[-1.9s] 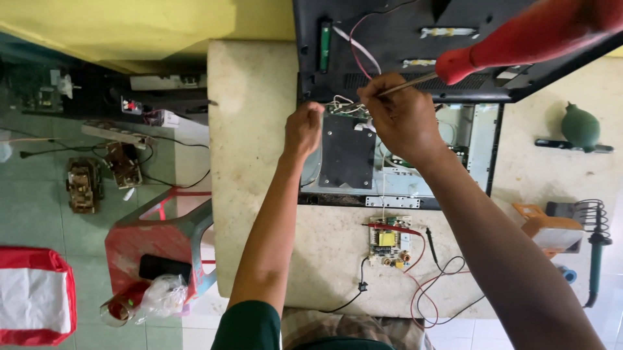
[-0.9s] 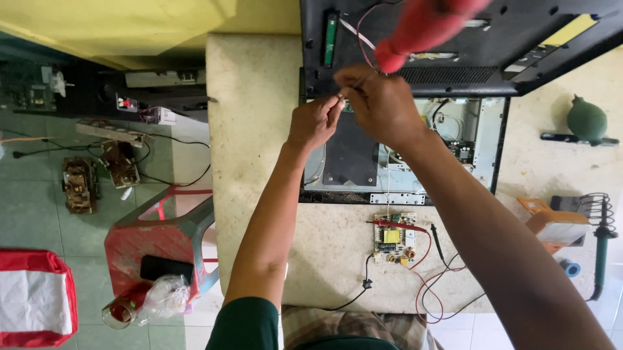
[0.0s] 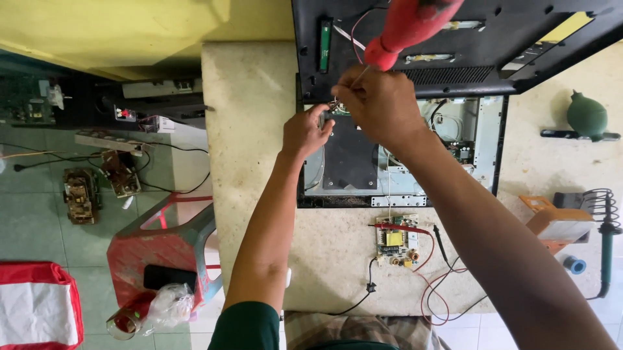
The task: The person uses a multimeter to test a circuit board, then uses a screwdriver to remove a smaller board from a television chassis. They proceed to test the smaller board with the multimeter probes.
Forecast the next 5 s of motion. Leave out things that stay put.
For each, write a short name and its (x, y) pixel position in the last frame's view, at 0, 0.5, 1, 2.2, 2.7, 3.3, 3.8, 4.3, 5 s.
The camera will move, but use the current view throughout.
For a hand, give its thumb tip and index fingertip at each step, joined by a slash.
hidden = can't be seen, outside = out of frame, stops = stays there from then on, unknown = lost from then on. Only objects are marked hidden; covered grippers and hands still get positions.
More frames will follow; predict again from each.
long red-handled screwdriver: (380, 56) (385, 49) (420, 55) (530, 163) (530, 148) (533, 155) stops
narrow green circuit board: (339, 111) (339, 111) (339, 111) (339, 111) (339, 111) (339, 111) (339, 111) (339, 111) (355, 116)
left hand: (332, 119)/(328, 109) (333, 115)/(331, 107) (334, 116)/(329, 107) (497, 239)/(493, 244) (515, 236)/(511, 247) (484, 242)/(483, 245) (366, 219)/(363, 208) (349, 138)/(341, 121) (348, 134)/(337, 114)
right hand: (339, 92)/(338, 86) (343, 89)/(340, 85) (357, 87)/(350, 81) (529, 187)/(536, 179) (528, 184)/(540, 166) (532, 203)/(548, 193) (446, 250)/(451, 242) (377, 137)/(380, 117) (378, 139)/(378, 128)

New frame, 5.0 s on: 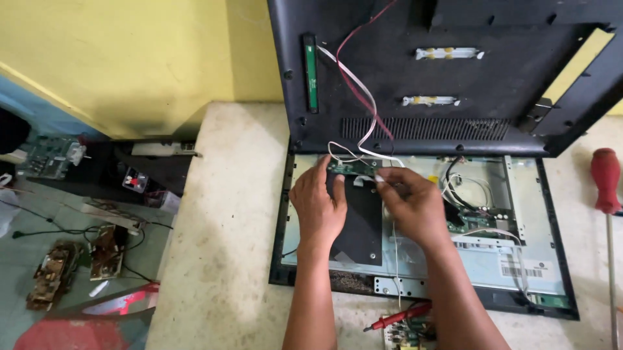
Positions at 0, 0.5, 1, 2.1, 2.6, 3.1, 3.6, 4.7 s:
narrow green circuit board: (352, 168) (356, 172) (370, 184) (375, 183) hidden hidden hidden (391, 170)
left hand: (340, 177)/(329, 155) (352, 180)/(338, 149) (374, 196)/(368, 193) (382, 184)/(379, 178) (374, 188)/(374, 184) (379, 179)/(377, 172) (316, 165)/(333, 173) (370, 190)/(369, 175)
right hand: (378, 187)/(377, 174) (387, 181)/(393, 164) (390, 178)/(383, 181) (380, 183)/(371, 185) (373, 190)/(366, 191) (380, 178)/(371, 181) (385, 180)/(376, 180) (384, 189)/(392, 182)

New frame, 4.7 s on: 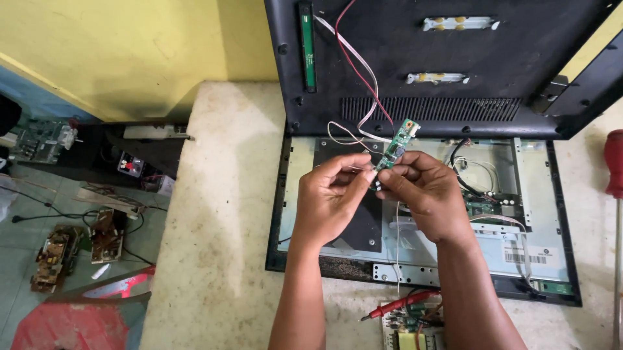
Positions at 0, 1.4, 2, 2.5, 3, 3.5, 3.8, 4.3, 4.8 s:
narrow green circuit board: (392, 154) (389, 154) (445, 139) (521, 235) (512, 280) (535, 303) (509, 307) (511, 298) (462, 261)
white power supply board with yellow transformer: (413, 331) (413, 331) (413, 331) (413, 331) (413, 331) (413, 331) (412, 332) (420, 336) (405, 302)
red multimeter probe: (400, 303) (400, 303) (400, 303) (400, 303) (422, 294) outside outside stops
left hand: (370, 175)/(369, 158) (365, 165)/(361, 158) (317, 155)/(309, 160) (373, 206)/(362, 200) (415, 335)/(421, 322) outside outside/(386, 327) (431, 347)/(408, 319) (410, 308)/(415, 284)
right hand: (384, 174)/(393, 166) (380, 175)/(386, 166) (426, 165)/(434, 169) (491, 246)/(561, 207) (521, 287)/(547, 263) (546, 310)/(565, 289) (520, 314)/(520, 284) (524, 298)/(528, 287) (487, 271)/(490, 258)

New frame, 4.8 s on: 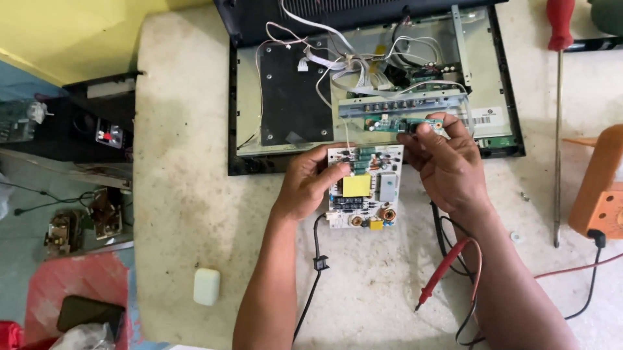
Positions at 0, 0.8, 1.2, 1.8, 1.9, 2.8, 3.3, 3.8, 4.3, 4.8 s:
narrow green circuit board: (403, 125) (380, 131) (378, 134) (371, 134) stops
left hand: (351, 167)/(355, 147) (343, 140)/(355, 130) (340, 139)/(350, 141) (329, 142)/(345, 142) (328, 142)/(344, 140) (327, 141)/(344, 128) stops
right hand: (424, 127)/(428, 117) (410, 134)/(411, 120) (420, 138)/(412, 133) (418, 139)/(408, 134) (417, 141)/(406, 132) (411, 146)/(402, 135) (404, 145)/(398, 135) stops

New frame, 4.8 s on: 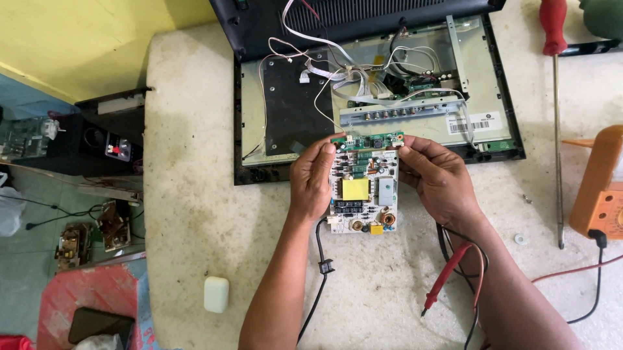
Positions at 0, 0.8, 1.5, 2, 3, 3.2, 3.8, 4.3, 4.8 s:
left hand: (332, 149)/(348, 135) (333, 147)/(349, 133) (340, 156)/(348, 142) (340, 154)/(343, 140) (337, 157)/(336, 132) stops
right hand: (401, 151)/(397, 142) (400, 151)/(395, 142) (417, 141)/(419, 141) (406, 148)/(416, 129) (406, 148)/(409, 129) stops

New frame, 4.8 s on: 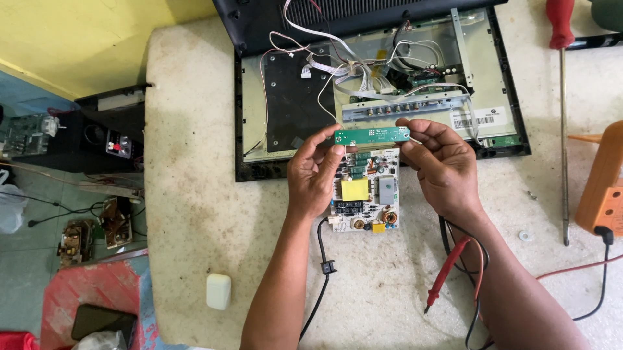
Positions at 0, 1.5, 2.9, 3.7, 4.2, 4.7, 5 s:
narrow green circuit board: (372, 135) (421, 179) (394, 218) (395, 217) (395, 217) (397, 211) (391, 201)
white power supply board with yellow transformer: (364, 191) (348, 176) (292, 123) (300, 108) stops
left hand: (338, 152)/(337, 129) (319, 154)/(307, 130) (276, 92)/(277, 84) (287, 72)/(275, 73) (279, 76)/(268, 75) (387, 232)/(383, 206) (381, 217)/(380, 200)
right hand: (407, 143)/(412, 123) (453, 162)/(445, 162) (411, 196)/(411, 193) (413, 194)/(414, 187) (418, 208)/(409, 190) (423, 213)/(420, 204) (419, 214)/(422, 194)

